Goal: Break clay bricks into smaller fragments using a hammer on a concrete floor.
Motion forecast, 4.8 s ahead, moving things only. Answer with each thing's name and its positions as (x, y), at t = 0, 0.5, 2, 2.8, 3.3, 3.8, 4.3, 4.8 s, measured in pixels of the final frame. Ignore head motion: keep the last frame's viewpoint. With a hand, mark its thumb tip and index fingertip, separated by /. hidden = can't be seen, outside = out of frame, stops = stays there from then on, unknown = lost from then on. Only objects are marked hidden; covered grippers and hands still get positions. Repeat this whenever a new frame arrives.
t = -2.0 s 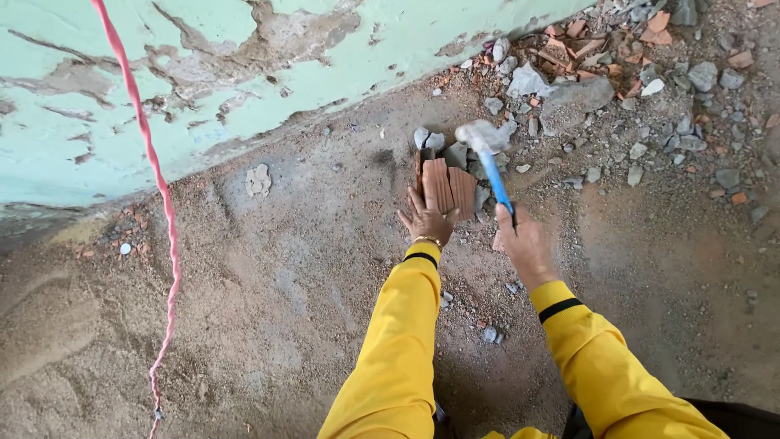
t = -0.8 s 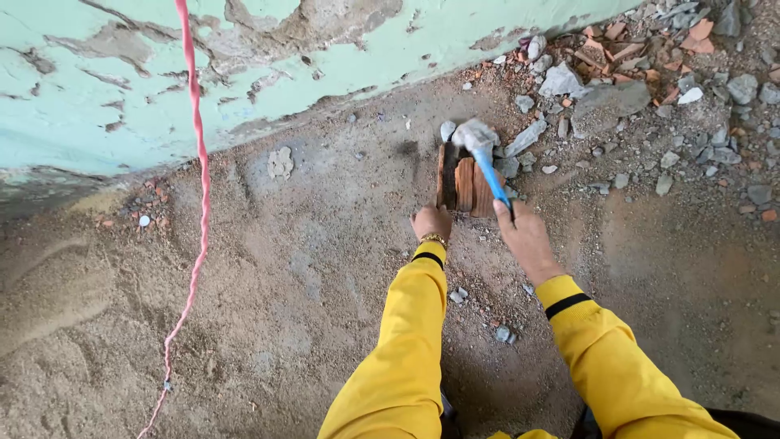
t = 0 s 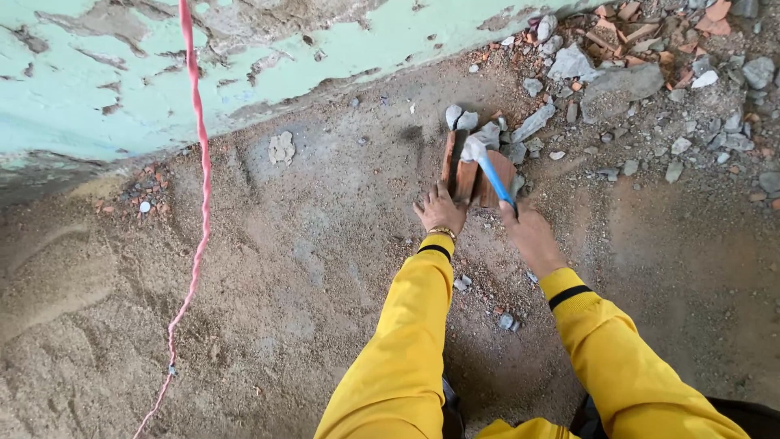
blue-handled claw hammer: (489, 172) (488, 148) (497, 164) (479, 170) (507, 136) (545, 134) (542, 156) (538, 158)
dark hollow clay brick piece: (466, 180) (470, 179) (466, 174) (455, 171) (457, 162) stops
left hand: (465, 201)/(436, 178) (447, 198)/(446, 203) (461, 199)/(446, 174) (438, 190)/(430, 173) (443, 180)/(425, 171) (477, 174)/(471, 182) (484, 177)/(462, 169) (484, 180)/(460, 173)
right hand: (503, 203)/(515, 211) (504, 184)/(517, 193) (512, 195)/(520, 212) (496, 203)/(507, 207) (516, 176)/(513, 189) (548, 173)/(542, 189) (544, 196)/(543, 213) (542, 199)/(546, 217)

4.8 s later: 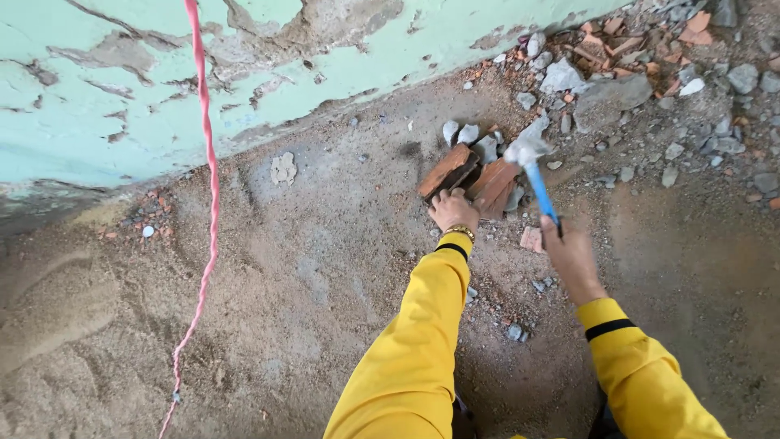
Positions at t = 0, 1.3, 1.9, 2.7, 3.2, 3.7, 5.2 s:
blue-handled claw hammer: (536, 180) (632, 113) (650, 90) (671, 124) (698, 137) (687, 148) (744, 128)
reddish clay brick piece: (494, 185) (494, 185) (494, 185) (494, 185) (494, 185) (494, 185) (623, 131)
large gray concrete chunk: (612, 100) (612, 100) (612, 100) (649, 151) (691, 157) stops
left hand: (483, 201)/(459, 194) (502, 198)/(481, 168) (505, 241)/(484, 197) (510, 204)/(479, 181) (536, 203)/(517, 164) (647, 234)/(629, 190) (625, 145)/(580, 144)
right hand: (541, 221)/(546, 238) (649, 153)/(668, 170) (657, 120)/(662, 140) (690, 155)/(694, 180) (713, 167)/(711, 197) (699, 182)/(697, 209) (765, 164)/(747, 195)

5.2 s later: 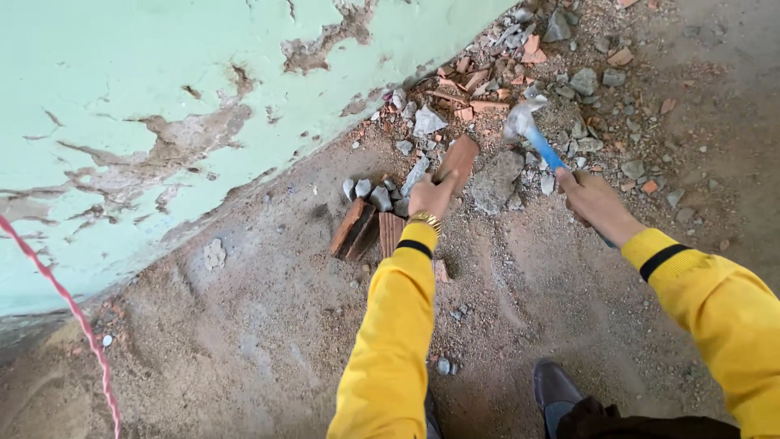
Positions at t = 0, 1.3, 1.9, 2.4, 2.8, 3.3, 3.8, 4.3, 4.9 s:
blue-handled claw hammer: (539, 143) (494, 143) (496, 123) (466, 146) (462, 143) (466, 140) (463, 143) (473, 134) (505, 123)
dark hollow clay brick piece: (363, 234) (363, 234) (363, 234) (363, 234) (370, 225) (368, 223) (367, 220) (374, 211) (444, 151)
reddish clay brick piece: (456, 163) (461, 147) stops
flat ribbed clay brick piece: (391, 233) (389, 222) (436, 153) (436, 153) (436, 153) (436, 153) (436, 153) (436, 153) hidden
small gray stone: (402, 207) (402, 207) (382, 194) (500, 153) stops
left hand: (456, 176)/(431, 179) (401, 242)/(384, 241) (425, 203)/(384, 191) (437, 235)/(402, 219) (378, 234)/(340, 220) (354, 240)/(338, 243) (369, 239)/(356, 231) (367, 214)/(364, 212) (448, 183)/(451, 162)
right hand: (560, 170)/(565, 196) (513, 171)/(531, 191) (517, 158)/(525, 179) (488, 169)/(503, 187) (490, 170)/(506, 181) (488, 166)/(504, 185) (485, 170)/(501, 187) (493, 162)/(502, 183) (520, 155)/(518, 178)

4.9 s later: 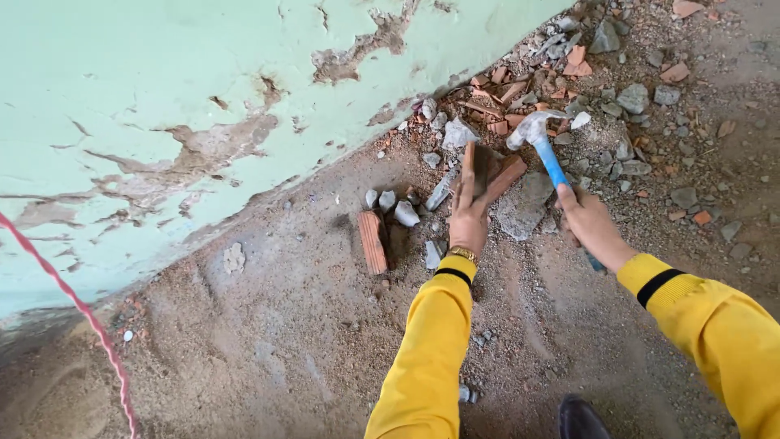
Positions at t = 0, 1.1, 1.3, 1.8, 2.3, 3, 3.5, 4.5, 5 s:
blue-handled claw hammer: (546, 152) (504, 167) (509, 153) (521, 155) (516, 170) (522, 175) (535, 189) (552, 177) (541, 187)
small gray stone: (434, 254) (434, 254) (434, 254) (434, 254) (434, 254) (434, 254) (434, 254) (491, 220) (528, 184)
left hand: (480, 209)/(483, 188) (474, 199)/(466, 191) (473, 199)/(466, 189) (469, 198)/(463, 188) (461, 200)/(463, 189) (478, 217)/(479, 207) (491, 242)/(472, 208) (494, 226)/(470, 215) (490, 274)/(468, 248)
right hand: (561, 188)/(557, 210) (524, 197)/(538, 208) (533, 189)/(551, 200) (542, 186)/(551, 204) (546, 202)/(565, 210) (553, 207)/(574, 217) (568, 220)/(587, 228) (574, 206)/(575, 229) (572, 218)/(589, 233)

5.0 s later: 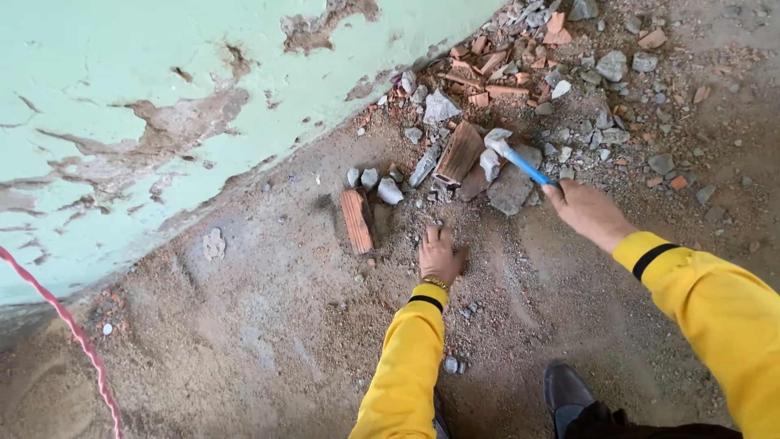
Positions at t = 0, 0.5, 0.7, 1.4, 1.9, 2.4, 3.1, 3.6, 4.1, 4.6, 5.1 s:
blue-handled claw hammer: (516, 160) (503, 176) (523, 140) (486, 137) (528, 139) (514, 147) (507, 138) (506, 144) (521, 165) (528, 167) (570, 154)
long ribbed clay brick piece: (357, 222) (357, 222) (357, 222) (357, 222) (357, 222) (357, 222) (357, 222) (357, 222) (354, 223) (363, 213) (492, 171)
left hand: (470, 250)/(447, 226) (448, 277)/(440, 259) (447, 241)/(438, 233) (413, 231)/(395, 216) (467, 223)/(448, 198) (472, 231)/(451, 201) (482, 236)/(460, 205) (475, 244)/(456, 214) (376, 240)/(341, 243) (378, 224)/(368, 236) (502, 207)/(476, 188)
right hand: (546, 189)/(564, 203) (545, 198)/(567, 197) (553, 173)/(576, 184) (515, 171)/(529, 187) (546, 174)/(544, 195) (539, 179)/(552, 199) (536, 175)/(552, 193) (531, 180)/(543, 198) (548, 194)/(564, 210) (552, 195)/(563, 216) (586, 183)/(584, 209)

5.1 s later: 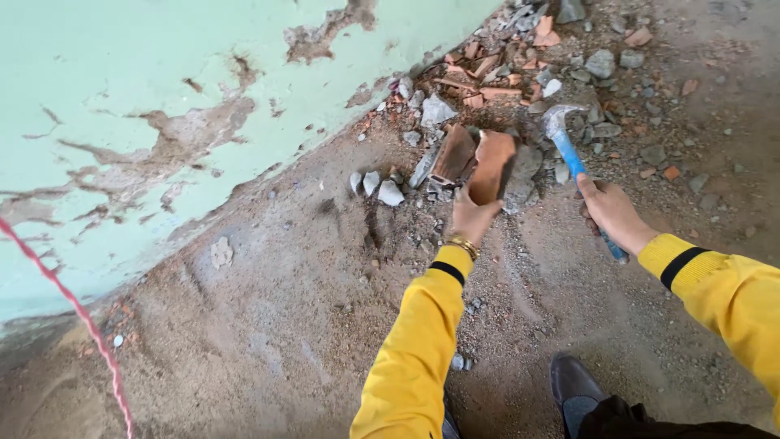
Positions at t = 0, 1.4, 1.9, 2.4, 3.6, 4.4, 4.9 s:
blue-handled claw hammer: (565, 149) (540, 160) (512, 154) (513, 168) (559, 162) (563, 180) (564, 158)
long ribbed clay brick piece: (490, 167) (516, 171) (516, 171) (516, 171) (516, 171) (516, 171) (516, 155)
left hand: (501, 203)/(475, 185) (421, 256)/(403, 211) (436, 232)/(424, 197) (435, 206)/(428, 195) (490, 186)/(469, 163) (494, 194)/(474, 157) (508, 184)/(495, 163)
right hand: (582, 177)/(581, 203) (568, 189)/(587, 197) (533, 172)/(567, 186) (528, 196)/(549, 209) (556, 202)/(549, 217) (558, 214)/(558, 227) (557, 204)/(552, 216)

